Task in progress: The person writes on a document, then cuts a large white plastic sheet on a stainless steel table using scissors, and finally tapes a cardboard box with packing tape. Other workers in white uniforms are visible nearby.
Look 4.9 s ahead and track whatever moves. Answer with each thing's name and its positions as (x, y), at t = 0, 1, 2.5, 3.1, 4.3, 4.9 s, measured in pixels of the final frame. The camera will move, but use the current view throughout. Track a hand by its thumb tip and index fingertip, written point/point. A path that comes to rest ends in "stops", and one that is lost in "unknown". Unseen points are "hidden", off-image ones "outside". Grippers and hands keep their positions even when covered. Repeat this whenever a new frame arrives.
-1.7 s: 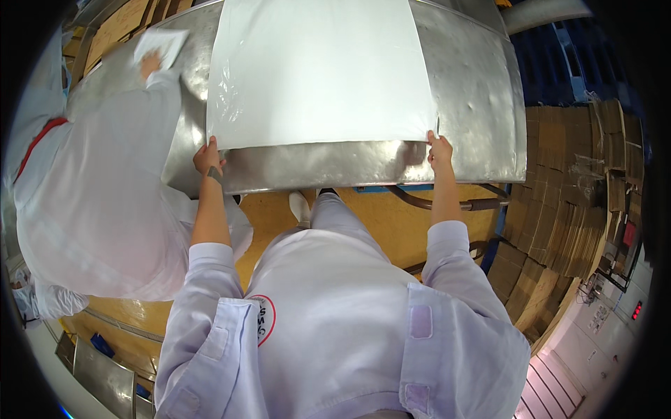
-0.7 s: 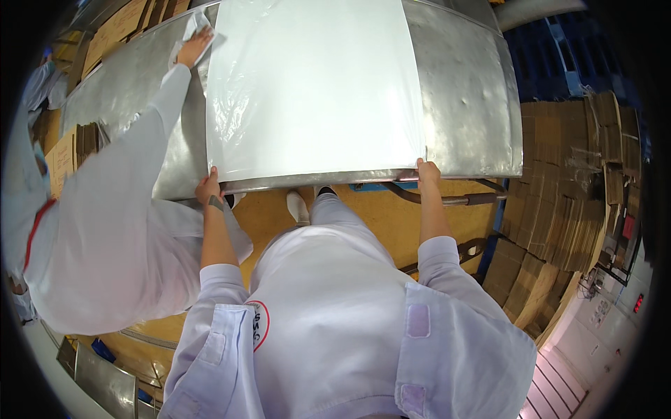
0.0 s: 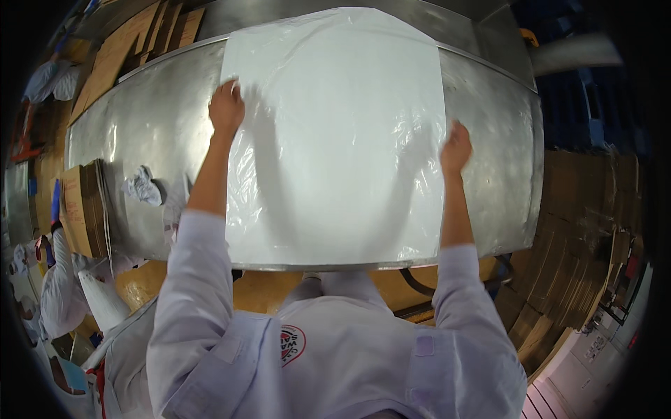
large white plastic sheet: (335, 120) (334, 127) (334, 127) (334, 127) (344, 148) (341, 156)
metal scissors: (453, 126) (409, 105) (289, 321) (283, 316) (279, 281) (256, 279)
left hand: (237, 87)/(236, 79) (317, 180)/(305, 158) (275, 326)/(281, 320) (270, 317)/(277, 308) (241, 247)/(230, 244) (248, 248)/(247, 244)
right hand: (453, 129)/(456, 121) (406, 107)/(413, 105) (300, 326)/(305, 320) (292, 329)/(303, 318) (276, 294)/(286, 302) (253, 286)/(256, 297)

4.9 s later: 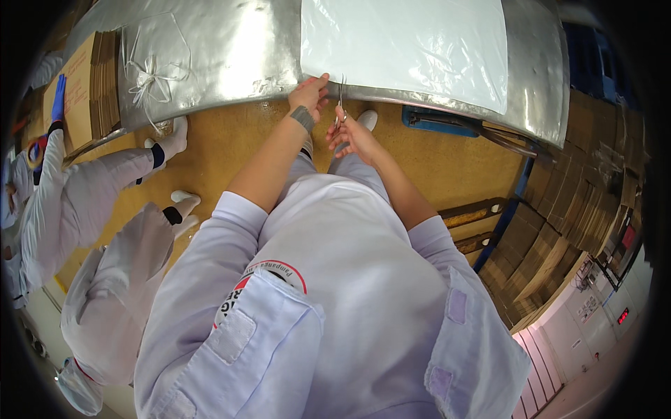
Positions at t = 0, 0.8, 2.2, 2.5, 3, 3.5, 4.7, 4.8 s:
metal scissors: (341, 103) (342, 104) (348, 102) (347, 102) (347, 103) (349, 102) (349, 86) (349, 82)
left hand: (325, 76)/(316, 80) (337, 82)/(336, 85) (343, 82)/(343, 84) (343, 79)/(343, 85) (338, 78)/(342, 85) (336, 77)/(347, 83) (341, 83)/(353, 86) (342, 84)/(351, 88)
right hand: (340, 108)/(332, 133) (338, 111)/(339, 132) (343, 110)/(343, 130) (341, 110)/(342, 129) (343, 110)/(347, 130) (345, 108)/(351, 127) (345, 94)/(348, 112) (346, 89)/(348, 108)

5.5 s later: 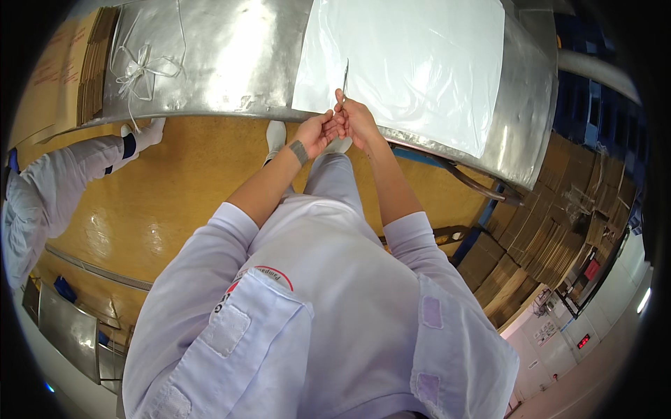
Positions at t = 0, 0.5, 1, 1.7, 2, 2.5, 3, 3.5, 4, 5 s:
large white plastic sheet: (407, 47) (409, 43) (407, 44) (407, 42) (409, 39) (407, 30) (401, 24) (417, 40) (417, 40) (419, 69)
metal scissors: (345, 84) (349, 67) (352, 58) (354, 42) (355, 33) (357, 14) outside outside (430, 122) (359, 143)
small white plastic offcut: hidden hidden hidden hidden hidden (323, 65) (324, 60) (271, 80) (164, 26) (164, 26)
left hand: (328, 111)/(336, 115) (329, 113)/(336, 115) (327, 115)/(334, 119) (326, 116)/(334, 119) (326, 117)/(335, 120) (326, 119)/(336, 121) (326, 119)/(337, 120) (244, 89)/(253, 87) (183, 67)/(188, 73) (350, 110)/(341, 109)
right hand: (339, 91)/(337, 111) (344, 72)/(344, 92) (348, 64)/(350, 84) (351, 49)/(355, 69) (354, 44)/(357, 59) (362, 22)/(378, 32) outside/(368, 5) outside/(399, 14) (429, 136)/(418, 151) (359, 152)/(346, 173)

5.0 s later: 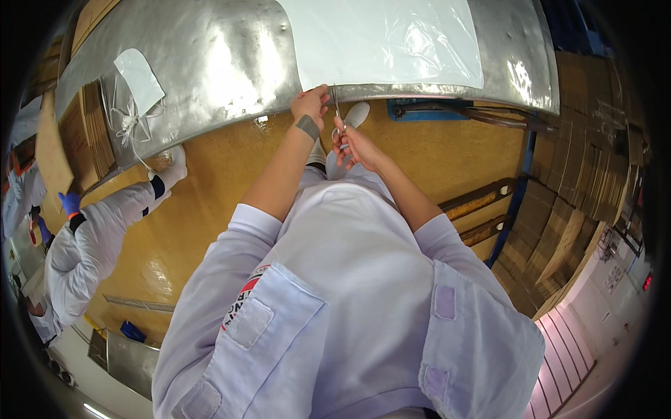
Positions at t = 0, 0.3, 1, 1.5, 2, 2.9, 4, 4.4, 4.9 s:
large white plastic sheet: (377, 21) (374, 20) outside outside outside (378, 22) stops
metal scissors: (338, 110) (336, 102) (345, 123) (257, 131) (343, 103) (338, 109) (337, 108) (338, 103) (338, 101)
left hand: (323, 84)/(317, 87) (329, 82)/(329, 89) (332, 89)/(331, 96) (245, 122)/(246, 116) (285, 100)/(288, 107) (326, 85)/(316, 88) (330, 90)/(331, 94) (328, 81)/(339, 90) (330, 85)/(344, 88)
right hand: (339, 118)/(338, 144) (335, 107)/(337, 132) (347, 142)/(358, 145) (268, 145)/(280, 140) (339, 123)/(345, 131) (341, 125)/(340, 140) (333, 120)/(341, 138) (333, 110)/(342, 130) (333, 110)/(342, 130)

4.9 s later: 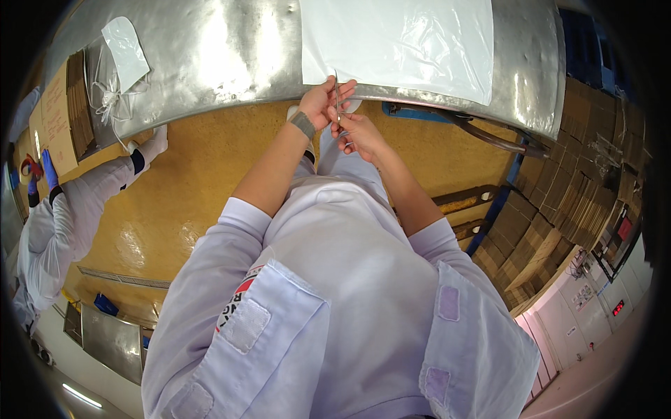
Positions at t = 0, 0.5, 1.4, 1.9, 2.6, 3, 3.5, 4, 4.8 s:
large white plastic sheet: (397, 23) (391, 9) outside outside outside outside outside stops
metal scissors: (338, 100) (338, 90) (338, 38) (337, 7) outside outside outside outside outside
left hand: (330, 78)/(344, 82) (332, 77)/(352, 87) (332, 84)/(346, 91) (333, 82)/(346, 91) (331, 83)/(344, 93) (331, 83)/(345, 93) (330, 85)/(344, 93) (328, 90)/(338, 93) (326, 91)/(335, 94)
right hand: (331, 109)/(337, 130) (334, 101)/(338, 120) (333, 46)/(340, 70) (330, 11)/(337, 35) outside/(332, 6) outside outside outside outside

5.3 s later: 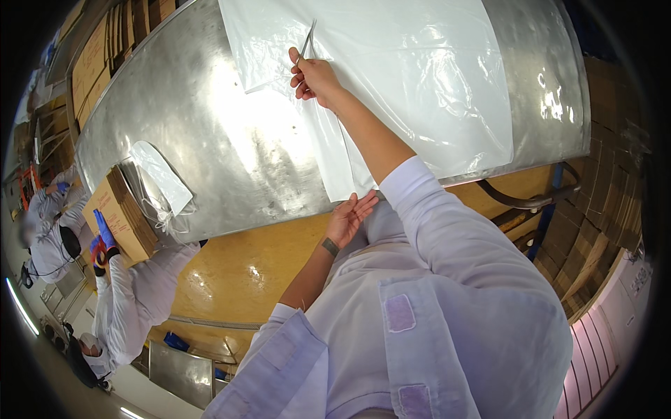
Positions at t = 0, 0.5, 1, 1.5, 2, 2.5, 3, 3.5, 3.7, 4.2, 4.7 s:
large white plastic sheet: (372, 65) (370, 59) (369, 63) (391, 80) (404, 91) (407, 89) (406, 88) (406, 89) (406, 86) (380, 45) (383, 44)
metal scissors: (305, 45) (304, 36) (303, 42) (485, 209) (482, 186) stops
left hand: (352, 195)/(360, 200) (351, 195)/(361, 199) (348, 192)/(362, 198) (391, 187)/(396, 183) (464, 159)/(462, 163) (468, 154)/(466, 159) (468, 154)/(468, 156) (467, 154)/(467, 158) (467, 154)/(466, 156) (465, 148)/(476, 155) (464, 147)/(476, 152)
right hand: (290, 52)/(295, 74) (288, 34)/(289, 59) (292, 44)/(288, 77) (477, 223)/(469, 234) (485, 193)/(477, 208) (485, 191)/(479, 204) (484, 189)/(481, 202) (482, 189)/(480, 202) (481, 189)/(480, 202) (485, 183)/(487, 199) (480, 183)/(481, 197)

